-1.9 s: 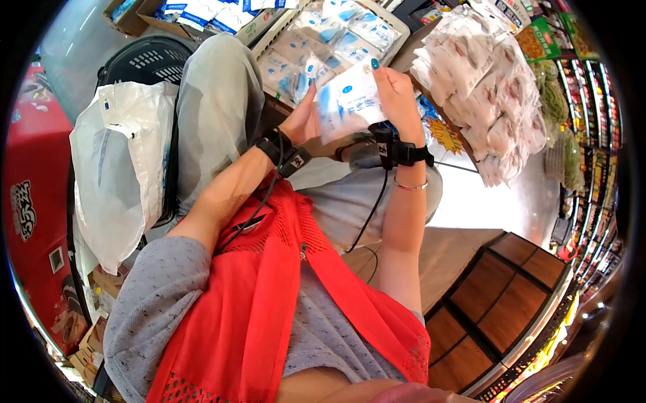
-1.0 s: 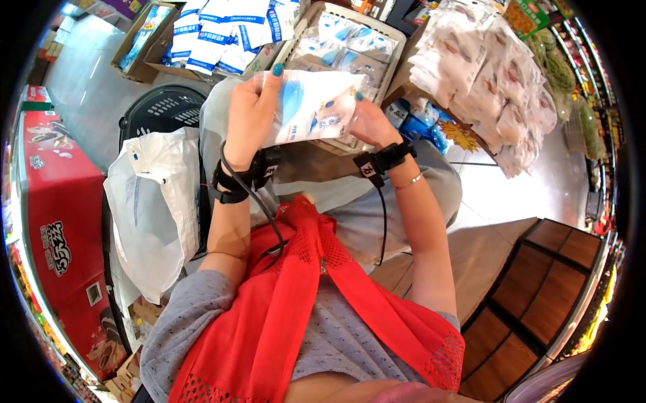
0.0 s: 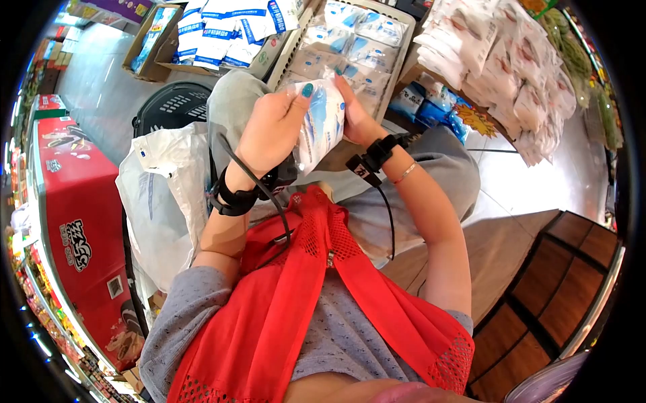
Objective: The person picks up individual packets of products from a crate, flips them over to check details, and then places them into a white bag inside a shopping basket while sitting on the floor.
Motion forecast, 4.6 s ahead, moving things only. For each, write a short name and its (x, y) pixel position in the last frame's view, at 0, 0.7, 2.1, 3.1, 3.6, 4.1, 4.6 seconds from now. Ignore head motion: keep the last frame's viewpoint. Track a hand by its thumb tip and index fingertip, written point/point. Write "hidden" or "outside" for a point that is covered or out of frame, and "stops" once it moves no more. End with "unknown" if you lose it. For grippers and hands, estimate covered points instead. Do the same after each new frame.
white and blue salt packet: (319, 123) (362, 115) (344, 107) (394, 8) (390, 25) (389, 24) (384, 21)
left hand: (307, 97)/(305, 110) (343, 113)/(369, 107) (324, 99)/(335, 95) outside/(383, 2) (402, 44)/(410, 30) (404, 33)/(410, 22) (354, 74)/(344, 65)
right hand: (337, 76)/(311, 87) (375, 80)/(385, 94) (372, 69)/(361, 79) (367, 86)/(385, 100) (356, 96)/(376, 101) (357, 86)/(378, 91) (348, 103)/(362, 110)

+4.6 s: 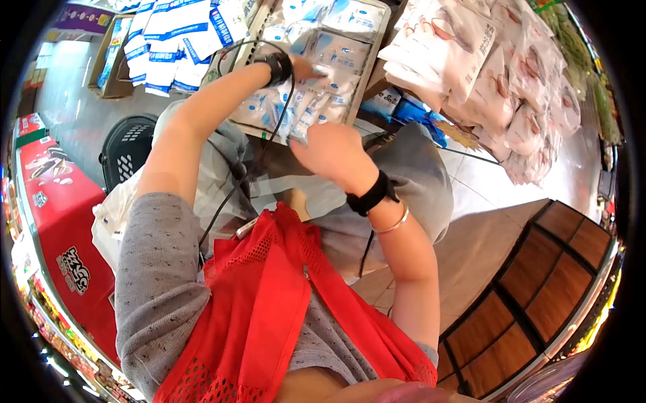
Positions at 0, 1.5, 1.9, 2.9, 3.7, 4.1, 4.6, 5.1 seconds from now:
white and blue salt packet: (308, 99) (350, 75) (350, 82) (281, 40) (281, 57) (305, 54) (298, 68) outside
left hand: (317, 80)/(307, 68) (290, 47)/(298, 65) (304, 58)/(342, 70) (217, 24)/(229, 17) (243, 32)/(256, 33) (247, 31)/(252, 38) (280, 65)/(302, 55) outside/(276, 3)
right hand: (296, 144)/(315, 147) (349, 59)/(342, 54) (361, 48)/(343, 46) (365, 46)/(340, 68) (304, 45)/(299, 48) (328, 46)/(323, 44) (326, 69)/(342, 57) (334, 67)/(355, 80)

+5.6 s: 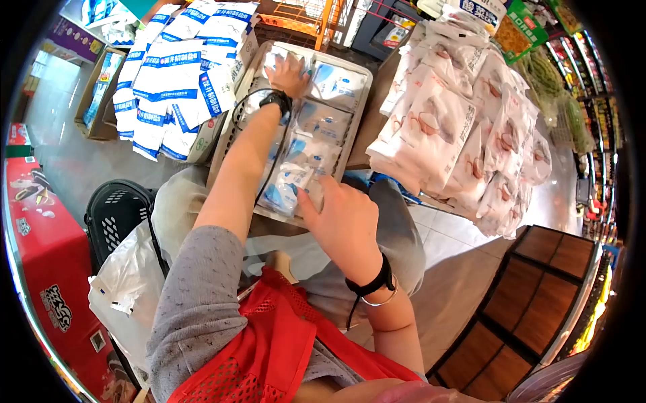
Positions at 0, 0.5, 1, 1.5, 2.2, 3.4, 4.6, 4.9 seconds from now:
white and blue salt packet: (286, 71) (288, 74) (287, 88) stops
white and blue salt packet: (286, 187) (286, 187) (299, 211) (318, 273) (291, 325) (302, 248) (268, 246) (267, 248)
left hand: (305, 75)/(302, 57) (307, 82)/(303, 66) (300, 173)/(288, 167) (289, 182)/(281, 181) (311, 181)/(304, 168) (295, 188)/(303, 191) (285, 151)/(293, 143) (301, 170)/(305, 163)
right hand: (305, 192)/(327, 196) (306, 158)/(313, 173) (340, 143)/(336, 167) (336, 163)/(340, 172) (341, 161)/(333, 166) (379, 150)/(368, 160) (376, 137)/(362, 164) (363, 138)/(345, 152)

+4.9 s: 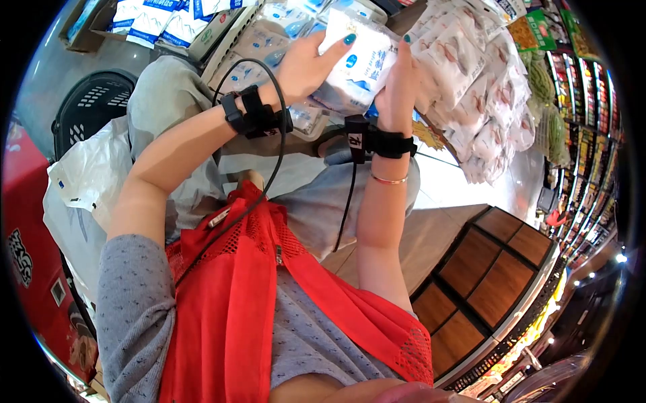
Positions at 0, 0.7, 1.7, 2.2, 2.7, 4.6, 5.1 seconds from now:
white and blue salt packet: (355, 63) (331, 63) (305, 39) (339, 43) (334, 45) stops
left hand: (350, 44)/(344, 47) (334, 41)/(342, 57) (306, 36)/(293, 51) (332, 39)/(338, 27) (325, 61)/(348, 44) unknown
right hand: (404, 40)/(385, 48) (355, 55)/(356, 74) (347, 81)/(360, 91) (360, 89)/(375, 97) (340, 101)/(355, 105) (257, 110)/(274, 117) (269, 119)/(280, 121)

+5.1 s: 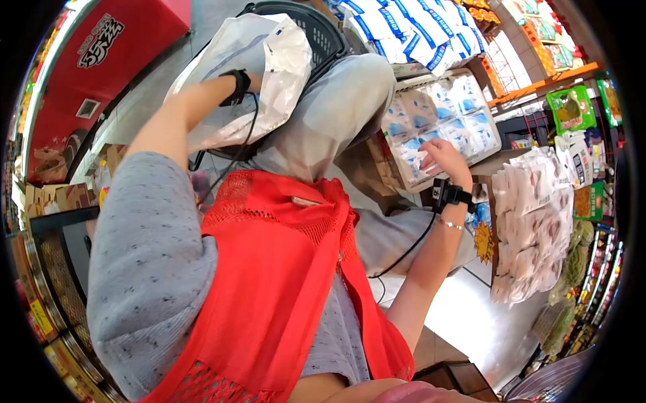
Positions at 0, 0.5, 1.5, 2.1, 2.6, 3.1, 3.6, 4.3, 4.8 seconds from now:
bunch of white and blue salt packets: hidden hidden hidden (257, 108) (255, 89) (253, 42) (494, 108) (433, 145) (433, 145)
left hand: (262, 90)/(260, 88) (264, 124)/(260, 99) (267, 97)/(263, 85) (265, 100)/(263, 94) (265, 79)/(267, 72) (229, 18)/(236, 4) (509, 105)/(523, 99) (461, 133)/(460, 124) unknown
right hand: (424, 143)/(422, 152) (427, 151)/(422, 153) (436, 172)/(431, 175) (443, 176)/(438, 179) (437, 141)/(432, 144) (435, 166)/(437, 178) (427, 176)/(429, 180) (430, 184)/(429, 188) (427, 175)/(431, 184)

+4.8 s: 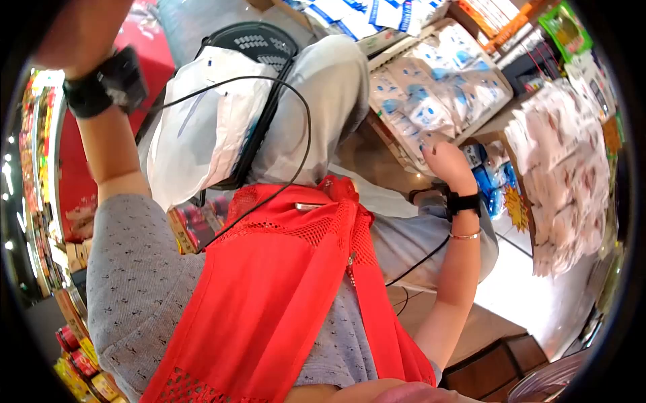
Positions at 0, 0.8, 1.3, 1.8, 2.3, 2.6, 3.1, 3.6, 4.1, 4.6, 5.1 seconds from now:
bunch of white and blue salt packets: hidden hidden hidden hidden hidden hidden hidden hidden hidden (149, 117) (388, 9)
right hand: (425, 148)/(436, 156) (422, 140)/(425, 147) (418, 134)/(421, 143) (422, 135)/(426, 143) (420, 138)/(424, 144) (413, 141)/(419, 148) (416, 144)/(421, 149) (423, 144)/(426, 149) (416, 138)/(419, 141) (412, 135)/(417, 138) (472, 111)/(453, 107)

